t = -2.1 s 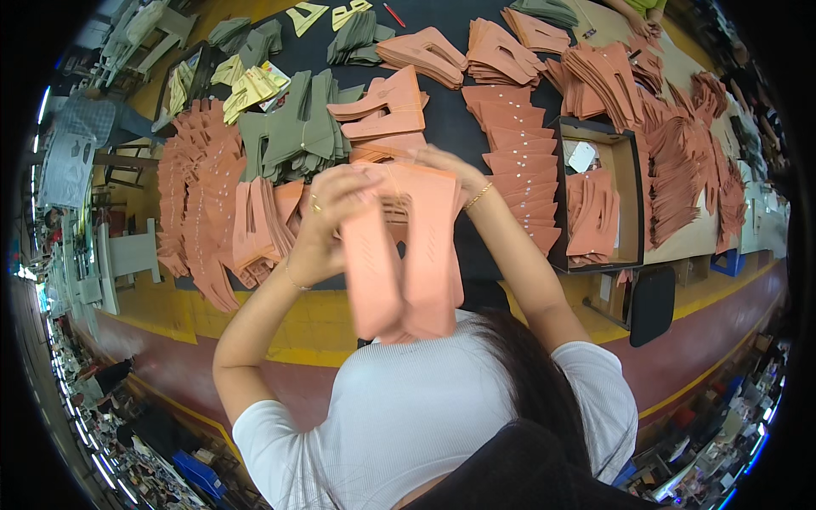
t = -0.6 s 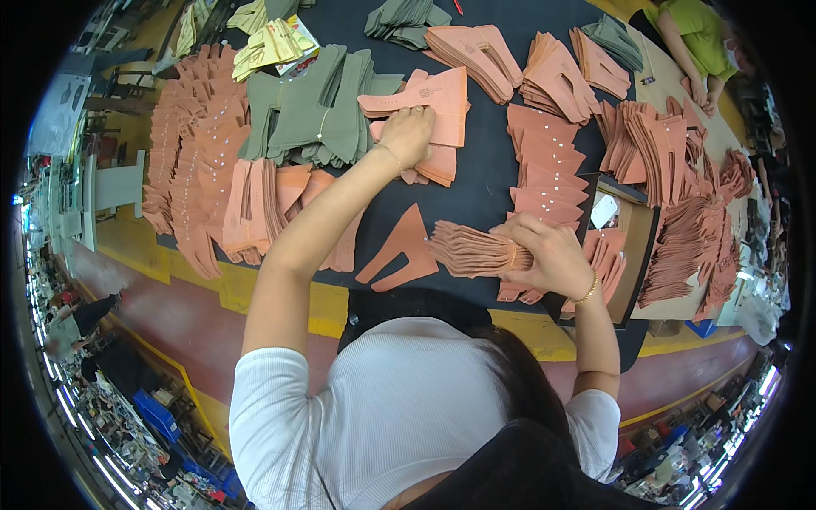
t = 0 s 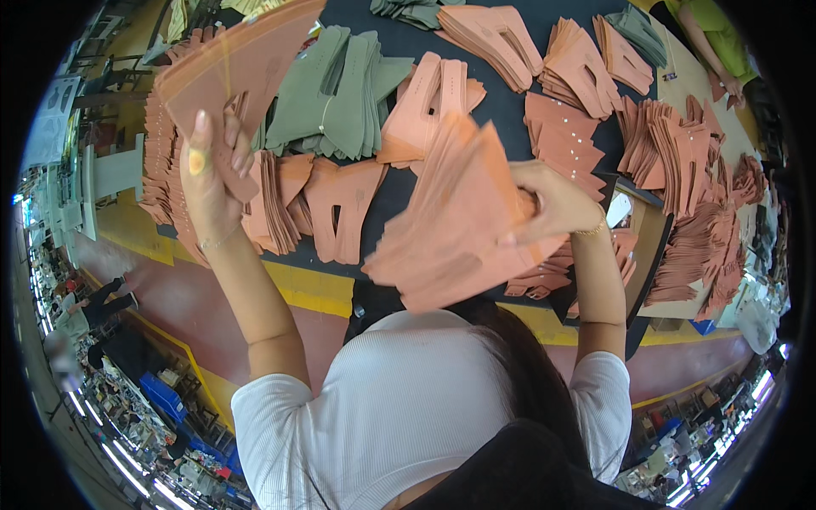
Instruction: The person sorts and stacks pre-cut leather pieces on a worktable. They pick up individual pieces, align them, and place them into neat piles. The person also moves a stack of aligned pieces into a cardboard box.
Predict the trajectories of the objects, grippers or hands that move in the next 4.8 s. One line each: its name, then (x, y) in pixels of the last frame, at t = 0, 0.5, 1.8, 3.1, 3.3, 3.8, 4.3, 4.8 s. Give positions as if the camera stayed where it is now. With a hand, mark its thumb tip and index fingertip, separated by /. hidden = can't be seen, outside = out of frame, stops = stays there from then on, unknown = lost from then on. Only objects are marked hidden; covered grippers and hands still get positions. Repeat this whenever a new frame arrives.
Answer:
thick banded bundle of salmon leather pieces: (462, 217) (476, 188) (426, 290) (435, 103) stops
thin stack of salmon leather pieces: (236, 76) (238, 147) (238, 121) (404, 177) (430, 214) (365, 266) (359, 290) (347, 317)
yellow rubber band: (226, 64) (218, 133) (219, 132) (413, 171) (463, 202) (407, 228) (393, 233) (408, 252)
left hand: (198, 112)/(219, 122) (204, 174)/(230, 156) (187, 179)/(233, 150) (421, 239)/(393, 191) (417, 284)/(380, 226) (374, 263)/(378, 229) (369, 285)/(372, 241) (374, 314)/(370, 265)
right hand: (498, 236)/(479, 189) (515, 192)/(500, 168) (491, 274)/(449, 249) (388, 236)/(426, 165) (461, 222)/(448, 198) (427, 248)/(452, 220) (399, 270)/(419, 254) (406, 297)/(425, 290)

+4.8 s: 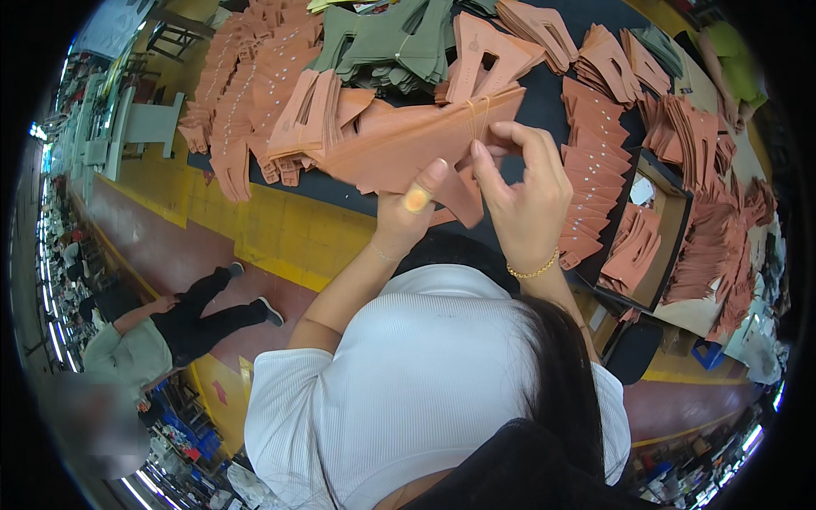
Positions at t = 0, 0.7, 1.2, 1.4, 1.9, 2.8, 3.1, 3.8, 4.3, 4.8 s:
thin stack of salmon leather pieces: (421, 147) (466, 183) (464, 174) (461, 190) (425, 193) (441, 158) (454, 150) stops
yellow rubber band: (479, 119) (489, 158) (505, 152) (509, 168) (515, 166) (522, 163) stops
left hand: (441, 166)/(441, 129) (459, 205)/(468, 170) (460, 192)/(462, 157) (458, 202)/(465, 167) (429, 195)/(426, 149) (411, 150)/(442, 152) (416, 143)/(448, 134) (432, 147)/(460, 144) (436, 144)/(469, 143) (432, 137)/(465, 134)
right hand: (477, 148)/(499, 133) (479, 187)/(484, 177) (504, 171)/(506, 167) (512, 191)/(510, 185) (482, 178)/(474, 181) (466, 188)/(475, 167) (453, 191)/(466, 159) (447, 193)/(471, 150) (457, 182)/(480, 149) (473, 169)/(484, 146)

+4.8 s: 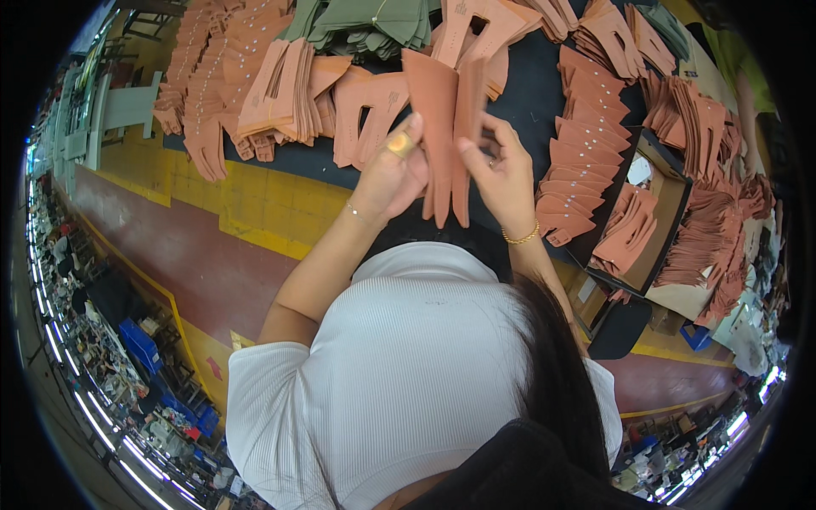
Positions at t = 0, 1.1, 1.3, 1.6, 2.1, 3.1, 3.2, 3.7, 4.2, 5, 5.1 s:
thin stack of salmon leather pieces: (442, 121) (365, 124) (338, 119) (286, 108) (360, 131) (376, 142) (377, 140) (400, 149) (410, 164) (377, 128) (349, 120)
salmon leather piece with white sticker: hidden (591, 174) (582, 176) (532, 151) (509, 132) stops
left hand: (410, 109)/(448, 105) (339, 110)/(361, 120) (297, 111)/(334, 119) (238, 118)/(286, 110) (299, 128)/(348, 121) (358, 133)/(388, 142) (359, 133)/(390, 143) (385, 155)/(396, 161) (376, 140)/(392, 153) (332, 119)/(359, 124) (316, 117)/(343, 122)
right hand: (457, 144)/(469, 118) (606, 198)/(610, 178) (599, 199)/(601, 178) (554, 167)/(565, 148) (428, 140)/(434, 93) (435, 165)/(424, 132) (437, 164)/(425, 133) (440, 155)/(439, 152) (440, 166)/(449, 160) (522, 162)/(531, 160) (521, 153)/(529, 154)

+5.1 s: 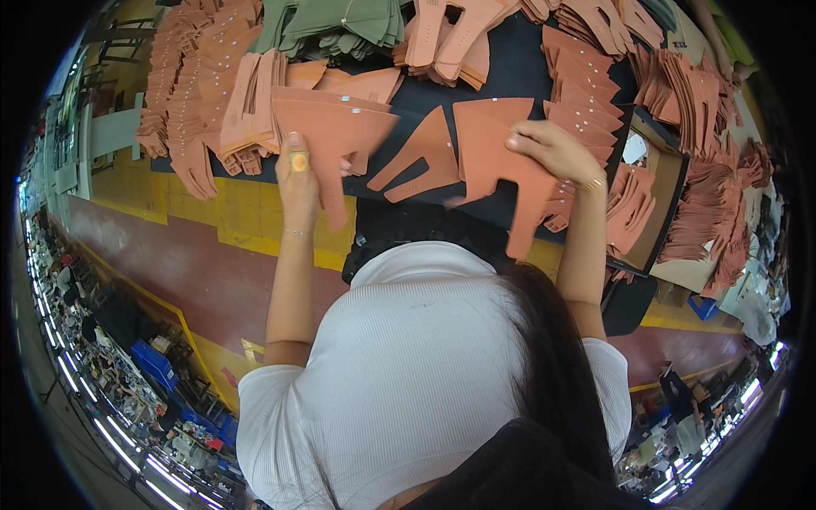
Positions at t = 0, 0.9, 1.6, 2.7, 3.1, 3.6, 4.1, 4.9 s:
thin stack of salmon leather pieces: (329, 130) (329, 133) (360, 138) (370, 152) (332, 134) (357, 139) (414, 147) (447, 11)
salmon leather piece with white sticker: (495, 112) (495, 112) (495, 112) (495, 112) (495, 112) (488, 132) (426, 159) hidden
left hand: (294, 132)/(323, 131) (288, 132)/(320, 130) (308, 131)/(345, 136) (331, 154)/(361, 139) (290, 143)/(334, 136) (335, 135)/(364, 150) (375, 141)/(414, 131) (303, 104)/(321, 92)
right hand: (510, 144)/(518, 143) (513, 48)/(511, 32) (491, 119)/(490, 100) (408, 168)/(413, 161) outside (491, 124)/(492, 109) (444, 136)/(449, 125) (478, 23)/(501, 24)

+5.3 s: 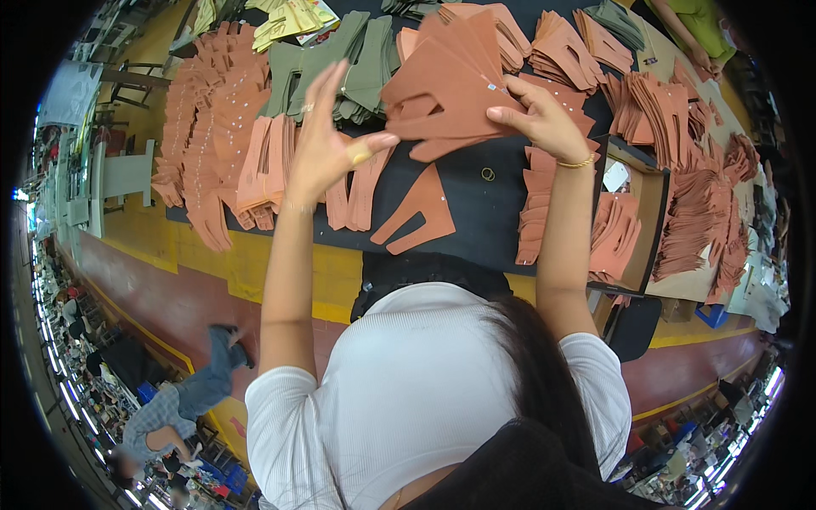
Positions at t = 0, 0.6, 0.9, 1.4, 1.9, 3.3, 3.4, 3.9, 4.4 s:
thin stack of salmon leather pieces: (453, 87) (417, 186) (426, 187) (448, 190) (411, 141) (408, 200) (411, 207) (431, 227) (419, 211)
single salmon leather piece: (422, 209) (422, 209) (422, 209) (422, 209) (422, 209) (606, 222) (602, 226) (610, 234) (610, 234)
yellow rubber band: (488, 173) (488, 173) (488, 173) (488, 173) (488, 173) (488, 173) (488, 173) (488, 173) (481, 155)
left hand: (389, 127)/(350, 68) (418, 205)/(419, 170) (429, 188)/(423, 172) (462, 204)/(458, 177) (389, 165)/(405, 149) (401, 201)/(403, 214) (409, 214)/(410, 221) (431, 255)/(431, 226) (415, 220)/(406, 214)
right hand: (489, 112)/(480, 90) (456, 182)/(449, 161) (455, 184)/(470, 162) (450, 204)/(455, 189) (472, 194)/(476, 189) (617, 237)/(629, 242) (620, 243)/(635, 249) (426, 260)/(421, 202) (483, 151)/(490, 150)

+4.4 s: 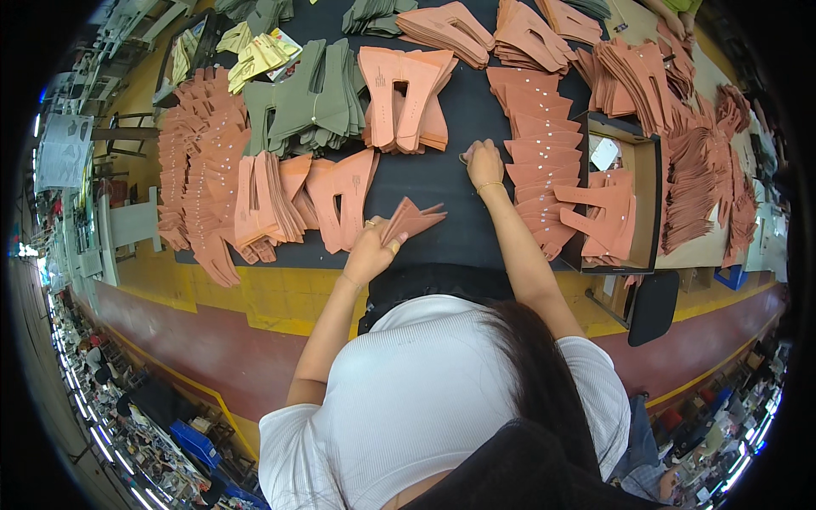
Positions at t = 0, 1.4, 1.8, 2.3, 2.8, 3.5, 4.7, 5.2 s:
thin stack of salmon leather pieces: (408, 223) (391, 200) (343, 164) (386, 212) (374, 186) (364, 185) (403, 222) (305, 212)
yellow rubber band: (464, 157) (410, 192) (368, 184) (404, 215) (382, 168) (384, 194) (408, 234) (329, 201)
left hand: (405, 233)/(397, 228) (385, 221)/(378, 196) (332, 172)/(317, 163) (382, 211)/(376, 197) (362, 179)/(371, 170) (338, 177)/(356, 172) (397, 225)/(385, 206) (307, 226)/(302, 203)
right hand: (467, 153)/(474, 150) (435, 201)/(438, 153) (421, 217)/(413, 219) (453, 199)/(446, 207) (394, 219)/(424, 141) (414, 222)/(416, 205) (437, 250)/(421, 200) (381, 199)/(367, 191)

